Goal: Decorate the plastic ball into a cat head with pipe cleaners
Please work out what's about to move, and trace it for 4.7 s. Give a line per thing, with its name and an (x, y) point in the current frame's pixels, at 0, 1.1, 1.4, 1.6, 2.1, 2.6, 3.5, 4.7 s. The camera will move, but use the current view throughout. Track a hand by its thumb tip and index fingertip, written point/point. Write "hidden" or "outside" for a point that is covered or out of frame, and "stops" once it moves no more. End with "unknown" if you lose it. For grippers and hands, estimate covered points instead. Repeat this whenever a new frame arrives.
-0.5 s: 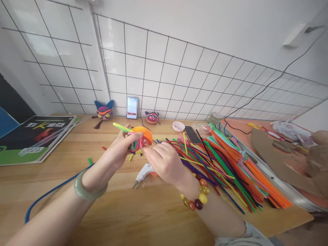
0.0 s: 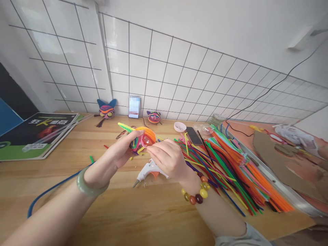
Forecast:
colorful pipe cleaner cat head with green ears: (143, 139) (143, 139) (143, 139) (142, 140) (143, 141) (145, 141) (162, 129) (157, 130)
pink pipe cleaner: (144, 144) (145, 146) (145, 145) (146, 149) (147, 153) (148, 153) hidden (167, 137)
left hand: (145, 131)/(146, 135) (143, 127)/(147, 136) (147, 132)/(145, 135) (146, 137)/(141, 139) unknown
right hand: (151, 151)/(145, 150) (155, 150)/(148, 148) (155, 151)/(147, 149) (150, 152)/(147, 153) (150, 149)/(150, 149) (148, 151)/(152, 141) (173, 126)/(161, 129) (166, 130)/(160, 126)

